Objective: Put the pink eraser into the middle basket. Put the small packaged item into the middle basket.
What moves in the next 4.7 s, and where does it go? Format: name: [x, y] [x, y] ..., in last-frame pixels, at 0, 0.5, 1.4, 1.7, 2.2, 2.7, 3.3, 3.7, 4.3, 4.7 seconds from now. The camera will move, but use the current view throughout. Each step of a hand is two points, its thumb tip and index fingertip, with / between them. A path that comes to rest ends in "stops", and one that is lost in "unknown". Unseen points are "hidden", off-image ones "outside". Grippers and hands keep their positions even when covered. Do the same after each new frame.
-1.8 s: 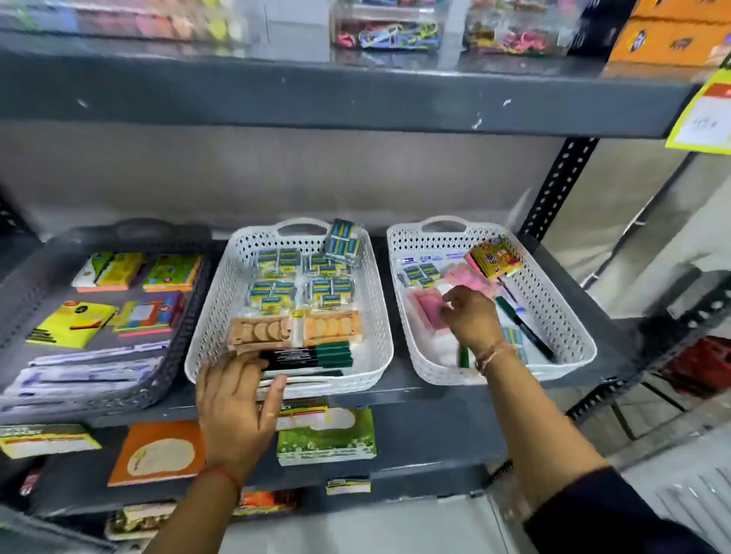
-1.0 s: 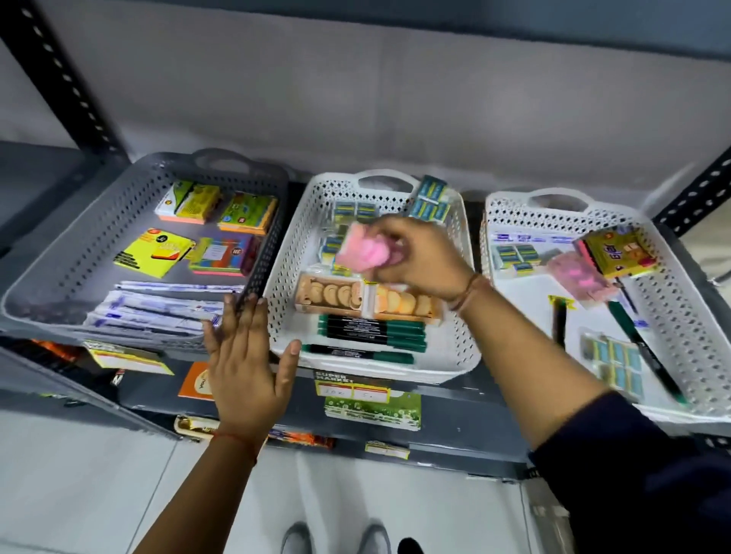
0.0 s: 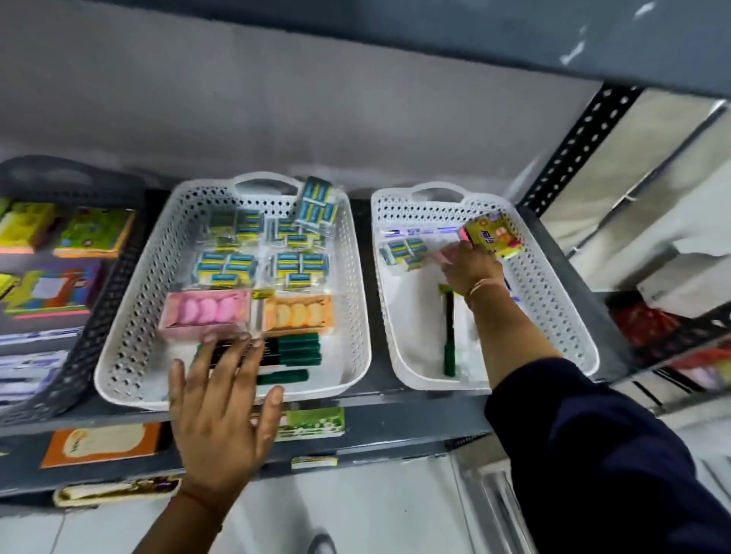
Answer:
pink eraser box: [448, 256] [389, 223] [297, 307] stops
small blue-yellow striped pack: [404, 252] [404, 252] [404, 252] [394, 253] [341, 200] [219, 262] [226, 261] stops
small blue-yellow striped pack: [496, 340] [496, 340] [496, 340] [496, 340] [496, 340] [496, 340] [496, 340] [492, 340] [286, 262] [297, 262]
left hand: [273, 371]/[252, 341] [235, 378]/[217, 340] [201, 375]/[192, 341] [198, 376]/[186, 346] [182, 377]/[176, 340] [184, 381]/[182, 344] [328, 383]/[317, 352] [311, 378]/[300, 350] [217, 384]/[212, 349] [240, 382]/[234, 347]
right hand: [444, 257]/[456, 248] [387, 233]/[397, 213] [388, 247]/[368, 215] [410, 270]/[391, 238] [351, 233]/[357, 202] [229, 286]/[223, 245] [465, 301]/[487, 287] [477, 322]/[496, 306] [308, 279]/[287, 254] [334, 255]/[322, 223]

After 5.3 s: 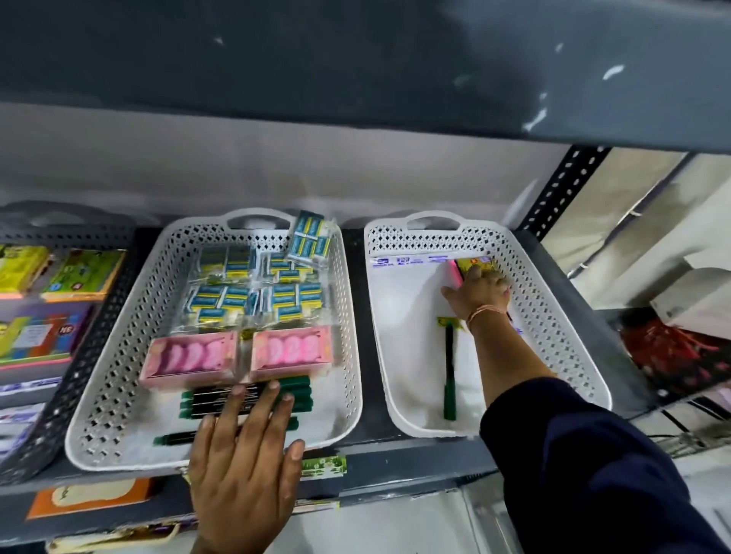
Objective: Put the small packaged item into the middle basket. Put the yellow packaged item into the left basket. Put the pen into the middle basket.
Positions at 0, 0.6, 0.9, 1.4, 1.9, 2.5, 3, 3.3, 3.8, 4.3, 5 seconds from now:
yellow pack of sticky notes with pink edge: [473, 270] [420, 237] [263, 249] outside outside outside stops
green and black marker pen: [449, 371] [449, 371] [449, 371] [449, 371] [449, 371] [449, 371] [448, 394] [393, 277] [359, 325] [188, 434] hidden
green and black marker pen: [481, 368] [481, 368] [481, 368] [481, 368] [481, 368] [481, 368] [481, 368] [481, 368] [481, 368] [481, 368] [501, 352]
left hand: [293, 426]/[281, 388] [252, 446]/[249, 399] [134, 460]/[136, 413] outside outside [28, 463]/[43, 408] [187, 442]/[196, 402] [188, 439]/[193, 402] [186, 443]/[186, 394] [128, 448]/[125, 395] [246, 439]/[237, 395]
right hand: [444, 288]/[483, 267] [412, 271]/[440, 243] [269, 294]/[283, 258] outside outside [149, 303]/[157, 273] [443, 357]/[460, 345] [415, 298]/[419, 278] [361, 310]/[363, 288] [245, 400]/[235, 398] [513, 367]/[519, 362]

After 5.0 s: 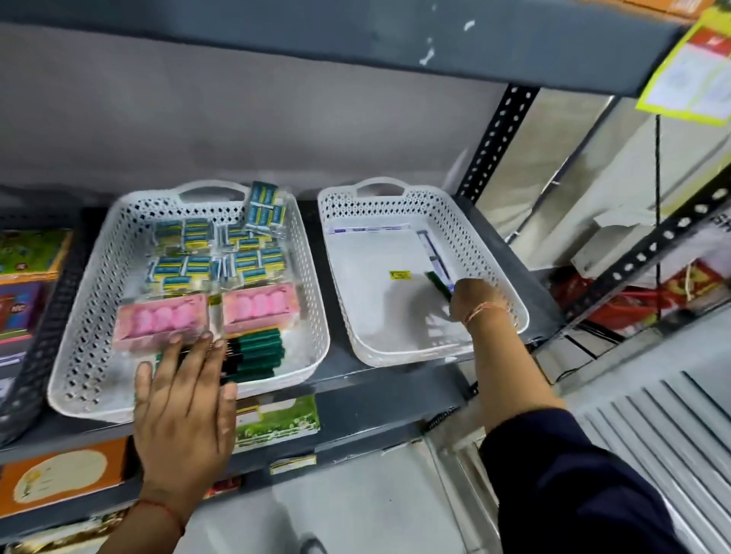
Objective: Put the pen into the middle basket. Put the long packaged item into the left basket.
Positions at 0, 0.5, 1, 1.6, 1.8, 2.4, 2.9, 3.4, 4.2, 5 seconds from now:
green and black marker pen: [443, 288] [229, 290] [197, 380] [202, 384] [202, 384] hidden hidden hidden hidden hidden
long white and purple packet: [434, 255] [434, 255] [434, 255] [424, 241] [425, 250] [120, 239] outside outside hidden hidden
long white and purple packet: [370, 228] [370, 228] [370, 228] [370, 228] [370, 228] [370, 228] [370, 228] [370, 228] [361, 236] outside
left hand: [229, 372]/[214, 344] [167, 384]/[138, 352] [113, 392]/[78, 362] [121, 386]/[82, 366] [113, 388]/[73, 369] [51, 407]/[27, 367] outside outside [171, 374]/[170, 340] outside
right hand: [456, 305]/[461, 301] [275, 306]/[256, 291] [241, 352]/[228, 344] [425, 271]/[427, 264] [426, 267]/[431, 251] [156, 252]/[158, 237] outside [34, 296]/[33, 291] [381, 245]/[375, 236] [70, 279]/[64, 276]

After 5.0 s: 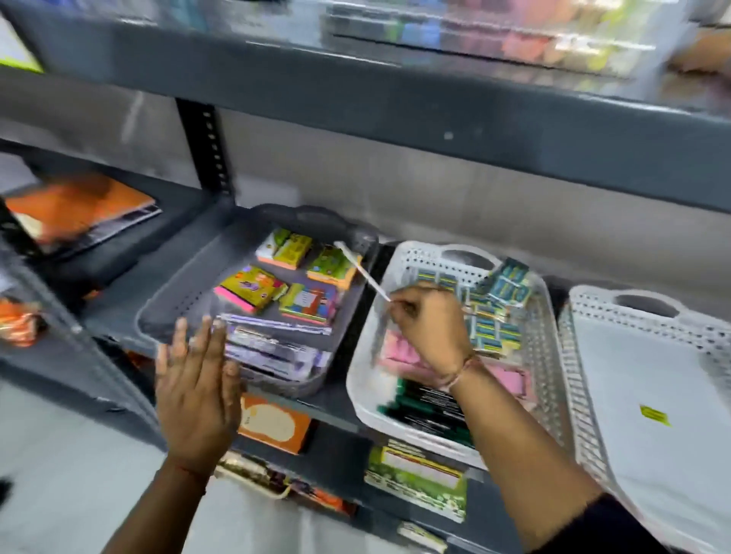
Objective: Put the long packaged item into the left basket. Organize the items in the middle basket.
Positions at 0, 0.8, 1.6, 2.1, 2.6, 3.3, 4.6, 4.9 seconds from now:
small blue-yellow striped pack: [509, 282] [509, 282] [514, 277] [492, 293] [489, 297] [491, 300] [499, 300] [499, 300]
long white and purple packet: [371, 280] [268, 322] [294, 329] hidden hidden hidden hidden hidden
left hand: [231, 351]/[219, 326] [216, 348]/[213, 320] [400, 389]/[395, 353] [399, 390]/[402, 346] [396, 391]/[391, 355] [434, 282]/[440, 256] [421, 332]/[435, 296] [412, 328]/[436, 295]
right hand: [392, 304]/[386, 299] [315, 317]/[307, 318] [517, 295]/[497, 276] [501, 310]/[495, 289] [489, 316]/[492, 284] [506, 325]/[500, 302] [520, 361]/[499, 315] [519, 359]/[492, 312]

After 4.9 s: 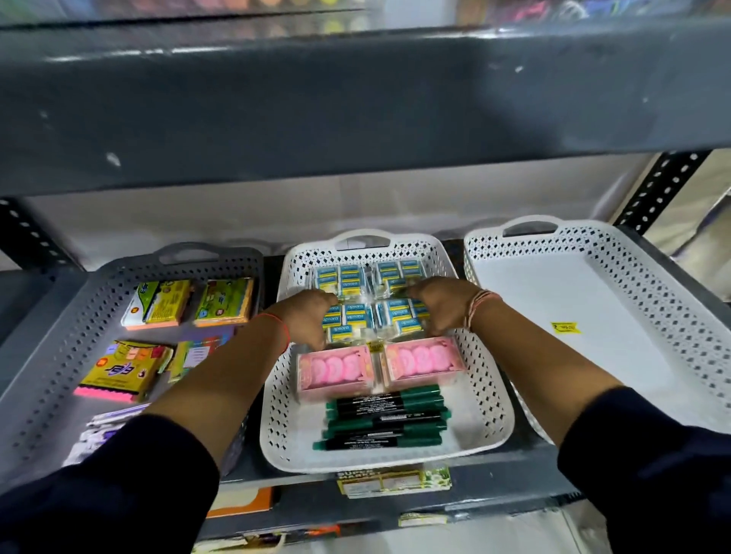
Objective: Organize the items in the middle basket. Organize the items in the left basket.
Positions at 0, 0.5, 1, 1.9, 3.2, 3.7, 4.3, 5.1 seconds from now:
bunch of green and black marker pens: [384, 419] [384, 419] [384, 419] [388, 419] [389, 419] [360, 429] stops
bunch of long white and purple packets: [103, 430] [103, 430] [103, 430] [103, 430] [103, 430] [103, 430] [53, 473] [86, 459]
left hand: [320, 340]/[336, 294] [325, 344]/[333, 294] [317, 401]/[327, 353] [312, 419]/[316, 415] [316, 419]/[330, 418] [311, 400]/[312, 374] [54, 433]/[67, 425] unknown
right hand: [431, 328]/[394, 290] [438, 328]/[396, 288] [441, 381]/[416, 344] [458, 411]/[455, 405] [451, 405]/[445, 396] [391, 389]/[388, 362] [210, 399]/[211, 386] [214, 410]/[229, 398]

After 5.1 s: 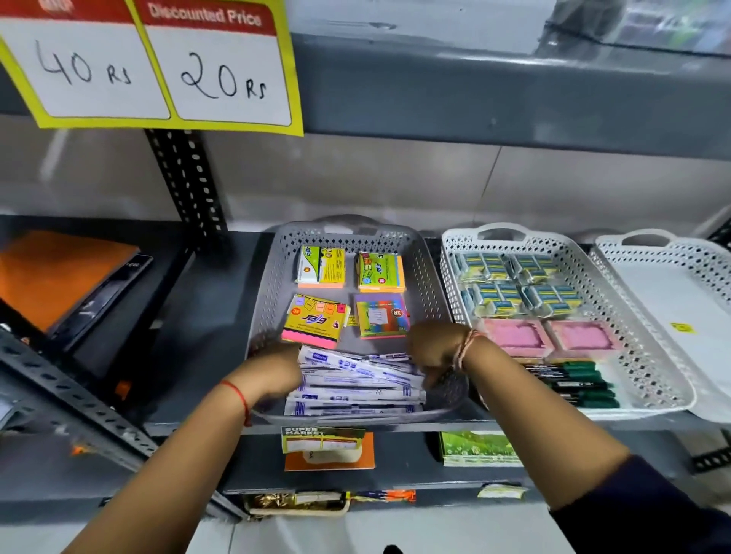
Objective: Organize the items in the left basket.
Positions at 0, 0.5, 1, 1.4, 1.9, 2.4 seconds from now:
right hand: [419, 360]/[416, 354] [424, 339]/[418, 336] [422, 352]/[401, 346] [367, 308]/[371, 290] [367, 278]/[331, 313] [369, 269]/[339, 304]

